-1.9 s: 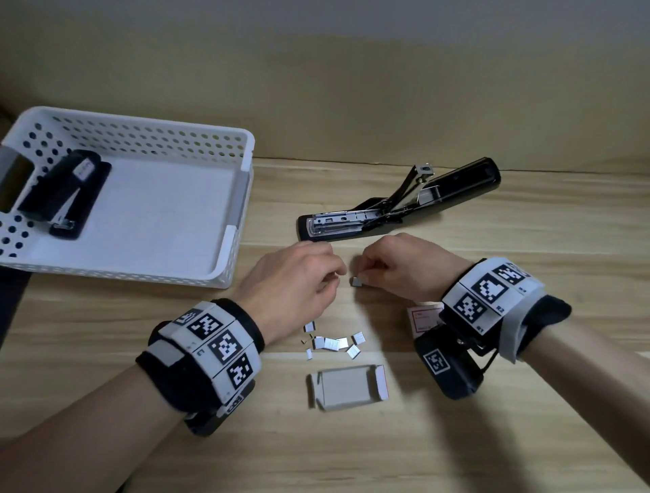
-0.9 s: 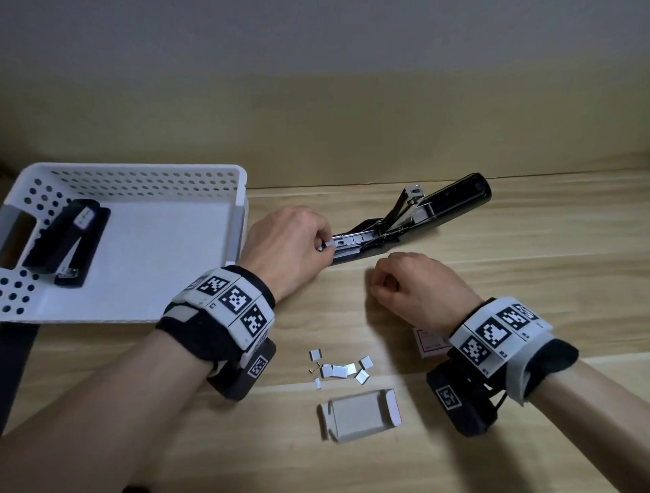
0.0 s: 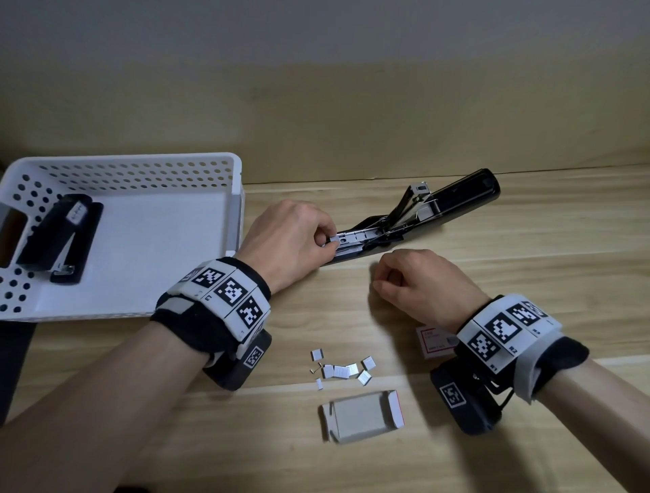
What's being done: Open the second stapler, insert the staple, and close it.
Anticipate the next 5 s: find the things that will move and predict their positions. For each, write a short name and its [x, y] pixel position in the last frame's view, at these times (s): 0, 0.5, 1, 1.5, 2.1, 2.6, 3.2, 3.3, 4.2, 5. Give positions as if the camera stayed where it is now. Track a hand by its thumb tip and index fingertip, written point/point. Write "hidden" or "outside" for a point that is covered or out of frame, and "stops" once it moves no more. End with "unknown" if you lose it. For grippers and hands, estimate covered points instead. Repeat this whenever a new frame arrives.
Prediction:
short staple piece: [369, 363] [369, 363] [369, 363] [369, 363] [368, 365] [343, 305] hidden hidden hidden hidden
left hand: [335, 240]/[334, 238] [335, 237]/[335, 238] [340, 241]/[336, 236] [342, 243]/[350, 243] [338, 333]/[348, 325] [315, 319]/[323, 310] [346, 270]/[338, 268] [338, 243]/[330, 241] [326, 254]/[328, 252] [326, 338]/[338, 333]
right hand: [377, 282]/[380, 286] [376, 283]/[381, 287] [376, 283]/[383, 288] [377, 281]/[384, 286] [380, 384]/[361, 356] [336, 314]/[367, 310] [386, 294]/[400, 303] [385, 293]/[398, 303] [383, 288]/[392, 298] [366, 396]/[360, 374]

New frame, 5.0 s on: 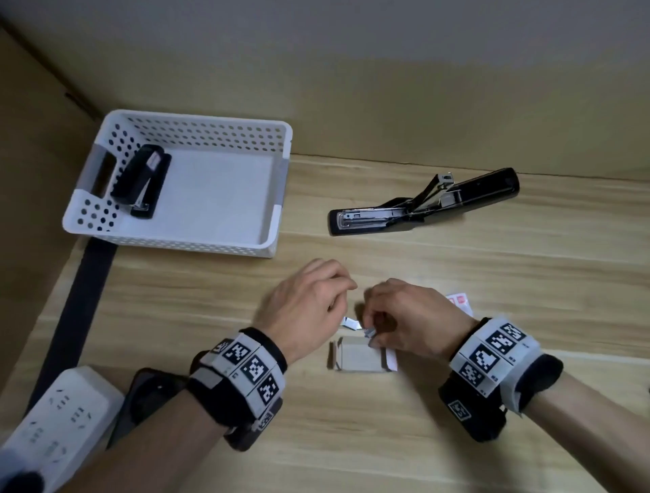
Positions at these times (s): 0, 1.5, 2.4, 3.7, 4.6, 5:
large dark grey stapler: [418, 208] [418, 208] [418, 208] [418, 208] [395, 207] [366, 211]
short staple piece: [370, 332] [370, 263] [349, 217] hidden hidden hidden
left hand: [344, 291]/[354, 290] [379, 266]/[368, 262] [359, 225]/[354, 217] [340, 291]/[346, 283] [323, 246]/[331, 224] [310, 236]/[316, 211]
right hand: [369, 344]/[367, 326] [394, 270]/[386, 270] [395, 262]/[388, 265] [403, 272]/[405, 270] [423, 201]/[437, 167] [377, 214]/[373, 186]

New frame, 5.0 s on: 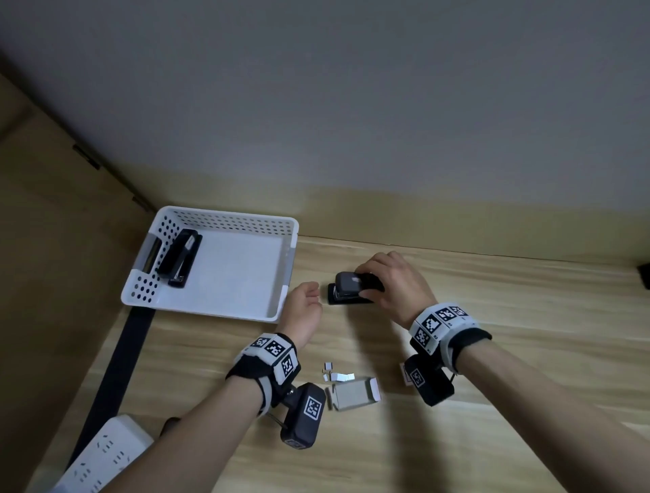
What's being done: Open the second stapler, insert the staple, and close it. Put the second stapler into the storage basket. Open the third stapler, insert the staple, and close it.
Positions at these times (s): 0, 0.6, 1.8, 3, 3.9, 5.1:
large dark grey stapler: [355, 287] [374, 289] [287, 255] [230, 255] hidden [208, 259]
left hand: [311, 307]/[316, 285] [355, 300]/[359, 267] [261, 273]/[250, 258] [222, 278]/[221, 252] [235, 257]/[230, 232] [542, 448]/[543, 427]
right hand: [363, 293]/[359, 271] [395, 309]/[391, 269] [360, 312]/[356, 285] [263, 279]/[260, 263] [313, 297]/[304, 285] outside

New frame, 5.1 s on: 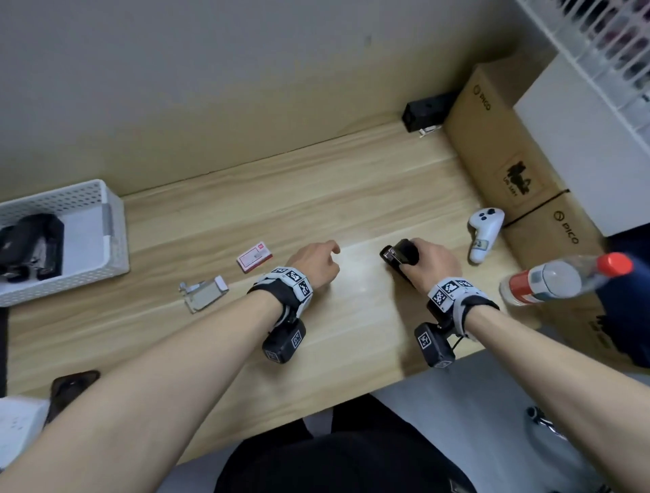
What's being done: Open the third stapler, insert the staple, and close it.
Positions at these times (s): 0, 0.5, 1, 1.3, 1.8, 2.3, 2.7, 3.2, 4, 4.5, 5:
slim glossy black stapler: [399, 258] [259, 220] [192, 228] [211, 225] [210, 226] [209, 224] [207, 225] [200, 229] [226, 214] [241, 210] [241, 210]
left hand: [330, 264]/[337, 253] [214, 241]/[223, 228] [184, 248]/[175, 223] [189, 230]/[188, 217] [190, 232]/[189, 220] [191, 230]/[187, 216] [188, 235]/[184, 216] [185, 250]/[178, 231] [187, 234]/[183, 232] [170, 268]/[172, 256] [169, 300]/[174, 285]
right hand: [406, 265]/[406, 252] [272, 223]/[259, 210] [194, 237]/[185, 215] [239, 213]/[238, 215] [238, 219]/[234, 216] [236, 216]/[234, 212] [235, 214]/[230, 205] [206, 230]/[195, 217] [238, 213]/[226, 201] [191, 284]/[193, 279] [213, 285]/[205, 279]

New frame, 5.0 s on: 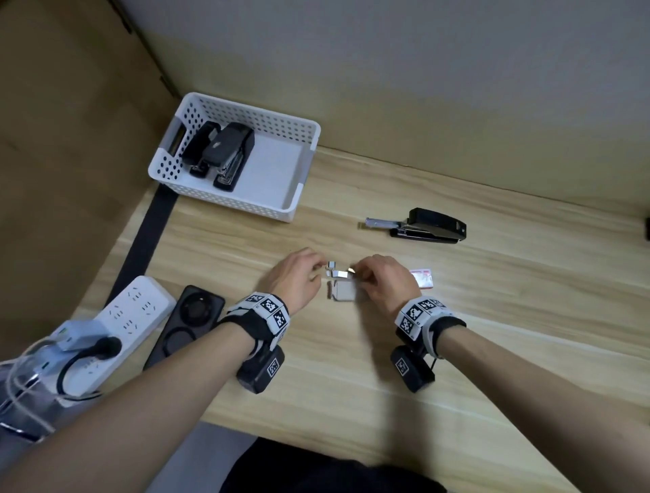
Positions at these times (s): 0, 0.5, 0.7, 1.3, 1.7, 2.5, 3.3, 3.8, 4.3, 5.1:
longer staple strip: [341, 273] [340, 274] [341, 274] [375, 219] stops
short staple piece: hidden [354, 273] [353, 273] [354, 273] [354, 273] [354, 273] [354, 259] hidden hidden [361, 196]
left hand: [319, 275]/[328, 263] [342, 279]/[343, 269] [344, 275]/[344, 270] [379, 220]/[376, 217] [375, 223]/[375, 220] [350, 238]/[357, 219] [335, 263]/[344, 257] [369, 250]/[370, 250] [374, 252]/[376, 252] [359, 242]/[359, 240]
right hand: [361, 284]/[356, 273] [356, 278]/[354, 267] [355, 280]/[355, 268] [402, 259]/[404, 254] [405, 260]/[407, 259] [373, 269]/[374, 259] [359, 257]/[355, 255] [388, 260]/[378, 259] [390, 256]/[382, 255] [383, 253]/[379, 249]

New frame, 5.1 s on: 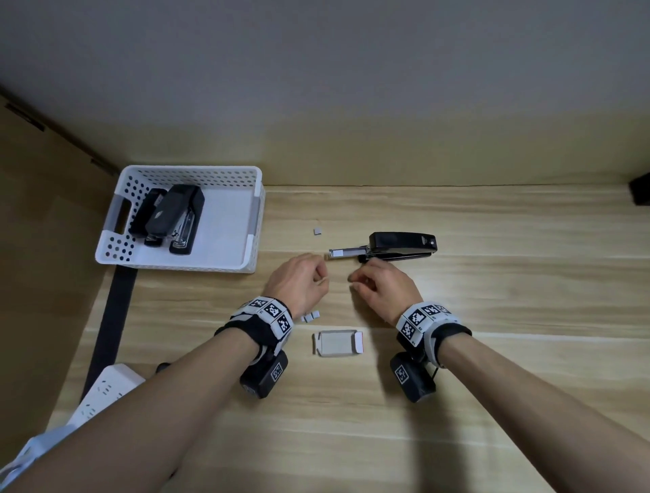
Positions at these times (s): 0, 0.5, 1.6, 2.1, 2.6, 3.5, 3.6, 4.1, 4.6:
left hand: [326, 280]/[325, 278] [280, 289]/[282, 262] [279, 304]/[282, 273] stops
right hand: [354, 285]/[351, 282] [320, 226]/[325, 220] [345, 254]/[337, 242] [347, 257]/[343, 245] [350, 252]/[348, 250] [356, 254]/[352, 255] [355, 254]/[355, 255] [325, 264]/[319, 262] [339, 294]/[333, 292]

